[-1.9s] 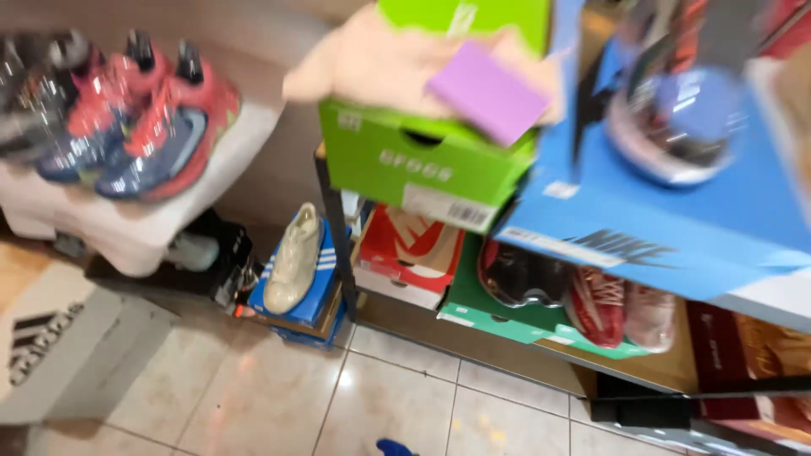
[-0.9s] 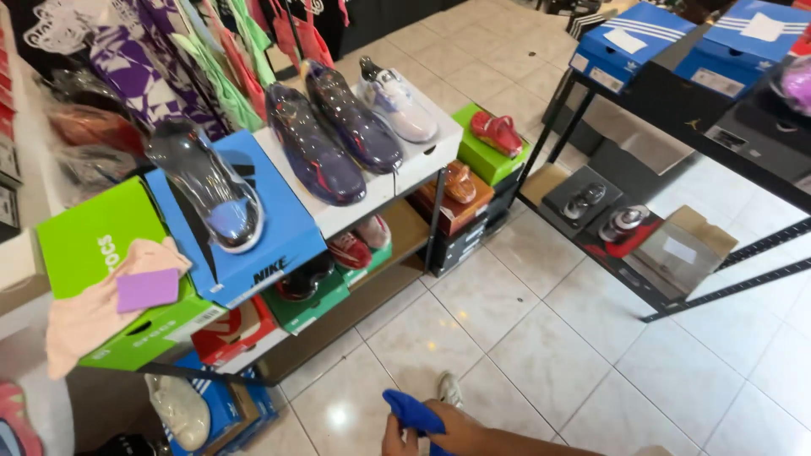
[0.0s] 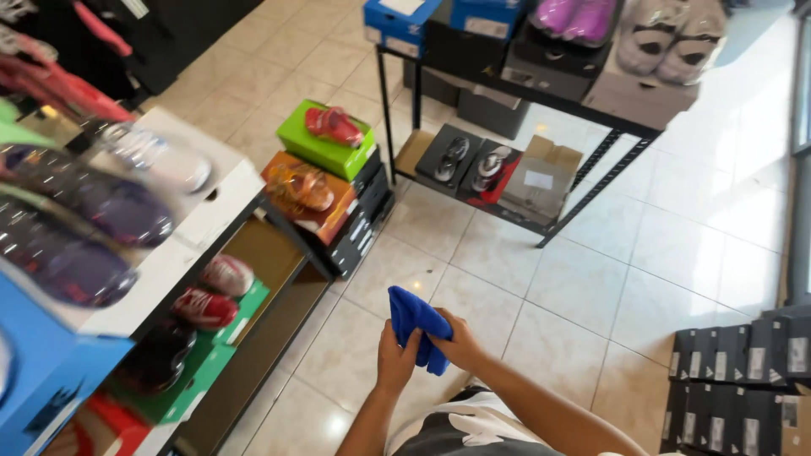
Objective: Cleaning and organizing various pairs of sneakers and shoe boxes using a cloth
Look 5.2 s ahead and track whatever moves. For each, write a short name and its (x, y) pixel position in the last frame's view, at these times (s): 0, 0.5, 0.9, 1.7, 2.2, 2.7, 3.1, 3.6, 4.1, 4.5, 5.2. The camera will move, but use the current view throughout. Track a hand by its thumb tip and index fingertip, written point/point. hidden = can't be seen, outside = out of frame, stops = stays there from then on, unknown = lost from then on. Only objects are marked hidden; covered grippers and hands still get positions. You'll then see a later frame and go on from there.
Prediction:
blue cleaning cloth: (417, 326) (494, 241) (414, 187) (394, 24) outside outside outside outside outside outside outside
left hand: (415, 329)/(405, 329) (478, 231)/(486, 218) (399, 165)/(402, 156) outside outside outside outside outside outside outside outside
right hand: (430, 332)/(424, 311) (505, 257)/(506, 248) (423, 207)/(427, 204) (414, 69)/(417, 54) (437, 35)/(432, 31) (410, 8)/outside (402, 24)/outside stops

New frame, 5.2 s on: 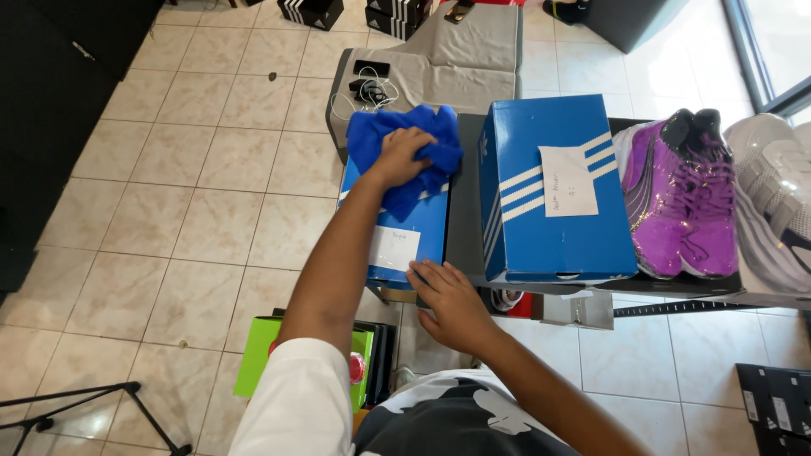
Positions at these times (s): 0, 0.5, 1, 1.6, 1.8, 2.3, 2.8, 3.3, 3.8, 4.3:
blue cleaning cloth: (408, 152) (346, 144) (426, 263) (454, 315) (453, 327) (435, 319) (368, 264) (254, 197) (268, 164) (275, 165)
blue Adidas shoebox with hinged lid: (399, 209) (399, 209) (399, 209) (394, 192) (395, 192) (357, 181) (336, 177) (333, 177) (339, 179) (342, 175)
left hand: (431, 166)/(434, 147) (330, 128)/(324, 117) (399, 311)/(402, 286) (387, 275)/(412, 252) (394, 283)/(390, 247) (293, 252)/(269, 235) (263, 235)/(227, 231) (248, 249)/(232, 233) (249, 251)/(243, 231) (257, 248)/(242, 231)
right hand: (419, 311)/(405, 275) (417, 314)/(403, 275) (458, 262)/(448, 242) (491, 334)/(482, 295) (495, 344)/(487, 305) (464, 351)/(449, 316) (384, 296)/(380, 247) (264, 266)/(243, 235) (269, 214)/(252, 188) (275, 214)/(263, 187)

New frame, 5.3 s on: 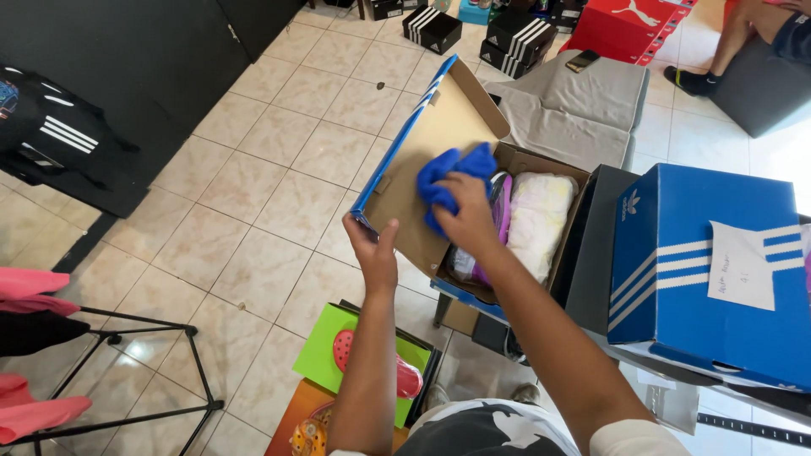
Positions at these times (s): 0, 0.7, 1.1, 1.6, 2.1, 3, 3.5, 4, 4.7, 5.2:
blue cleaning cloth: (452, 180) (454, 220) (441, 185) (469, 135) (479, 195) (507, 252) (539, 278) (525, 287) stops
purple sneaker in clear plastic wrap: (495, 215) (495, 215) (495, 215) (495, 215) (495, 215) (495, 215) (495, 215) (495, 215) (494, 221) (518, 191)
left hand: (397, 220)/(367, 199) (373, 210)/(363, 199) (375, 213)/(365, 202) (377, 216)/(368, 203) (377, 219)/(366, 204) (383, 219)/(361, 202) (374, 226)/(347, 210) (469, 220)/(442, 204) (507, 190)/(488, 176) (511, 197)/(475, 164)
right hand: (433, 208)/(430, 188) (440, 257)/(438, 235) (421, 223)/(423, 197) (450, 141)/(459, 122) (458, 203)/(460, 184) (502, 249)/(505, 237) (533, 307)/(538, 283) (514, 326)/(512, 301) stops

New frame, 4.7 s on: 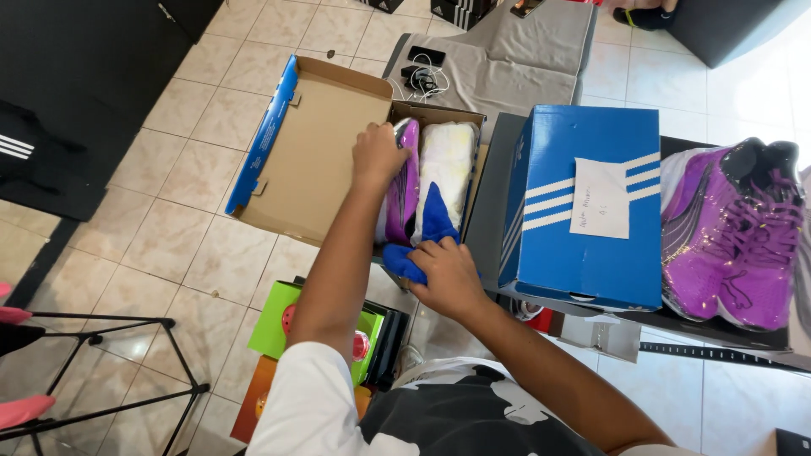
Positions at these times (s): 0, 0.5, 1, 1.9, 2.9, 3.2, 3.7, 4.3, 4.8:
blue cleaning cloth: (424, 241) (421, 245) (436, 234) (408, 204) (466, 214) (451, 208) (354, 187) (371, 172) (369, 187)
purple sneaker in clear plastic wrap: (399, 184) (367, 150) (314, 201) (385, 248) (414, 251) (396, 259) (392, 287) (400, 268) (386, 275)
left hand: (408, 151)/(390, 138) (362, 158)/(319, 128) (251, 174)/(254, 152) (353, 201)/(354, 179) (372, 276)/(380, 246) (364, 287)/(370, 255) (373, 292)/(362, 255) (385, 279)/(371, 245) (373, 282)/(367, 250)
right hand: (408, 280)/(409, 259) (409, 280)/(408, 258) (454, 247)/(463, 222) (387, 270)/(386, 222) (448, 221)/(434, 212) (434, 237)/(438, 209) (365, 272)/(347, 214) (378, 235)/(367, 175) (367, 250)/(351, 210)

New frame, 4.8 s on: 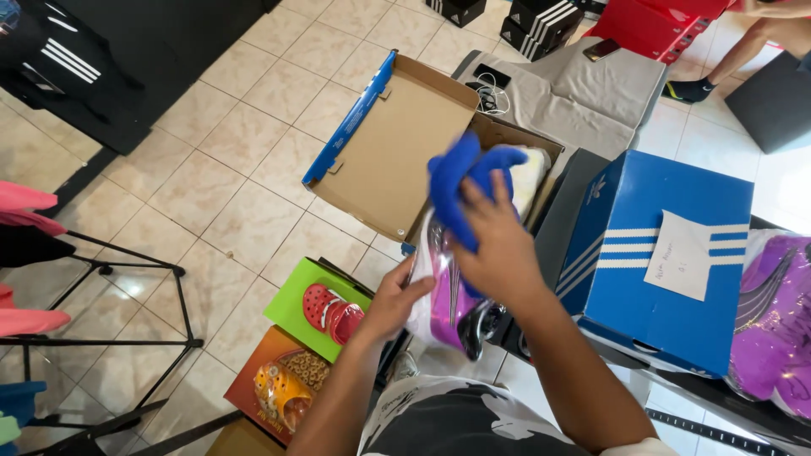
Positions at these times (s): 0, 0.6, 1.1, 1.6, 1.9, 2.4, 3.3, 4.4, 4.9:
blue cleaning cloth: (466, 187) (493, 206) (492, 257) (548, 257) (536, 256) (540, 251) (523, 308) (506, 270) (518, 322)
purple sneaker in clear plastic wrap: (446, 276) (422, 219) (416, 205) (428, 244) (416, 248) (426, 282) (485, 279) (419, 264) (422, 259)
left hand: (437, 280)/(435, 248) (393, 243)/(403, 215) (391, 236)/(417, 223) (385, 279)/(378, 222) (369, 288)/(338, 243) (445, 372)/(329, 294) (502, 372)/(396, 300) (442, 335)/(353, 260) (330, 233)/(364, 201)
right hand: (447, 248)/(442, 206) (477, 275)/(477, 241) (466, 319)/(459, 307) (503, 278)/(529, 212) (509, 264)/(522, 233) (516, 279)/(525, 250) (523, 295)/(519, 254) (474, 305)/(484, 275) (539, 252)/(523, 241)

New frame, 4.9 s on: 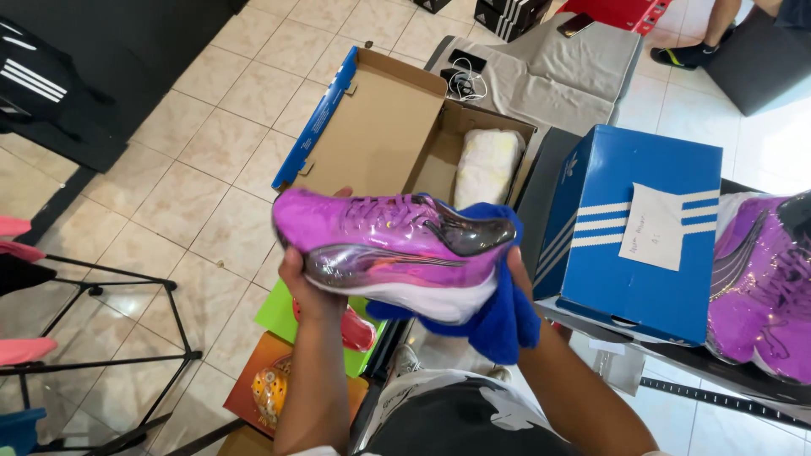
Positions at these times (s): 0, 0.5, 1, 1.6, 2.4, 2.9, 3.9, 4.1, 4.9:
blue cleaning cloth: (497, 304) (502, 228) (491, 220) (451, 227) (494, 257) (476, 224) (449, 297) (497, 279) (513, 327)
purple sneaker in clear plastic wrap: (393, 250) (441, 219) (430, 227) (408, 230) (415, 225) (424, 243) (380, 205) (404, 165) (446, 156)
left hand: (290, 232)/(327, 195) (361, 197)/(366, 170) (398, 218)/(428, 208) (381, 234)/(410, 217) (383, 250)/(391, 210) (400, 267)/(410, 226) (355, 241)/(350, 199) (404, 217)/(367, 151) (460, 170)/(468, 146)
right hand: (511, 233)/(497, 223) (485, 220)/(454, 215) (465, 235)/(461, 202) (417, 263)/(418, 216) (513, 249)/(485, 226) (452, 253)/(477, 179) (450, 302)/(448, 265) (529, 285)/(529, 253) (546, 344)/(543, 307)

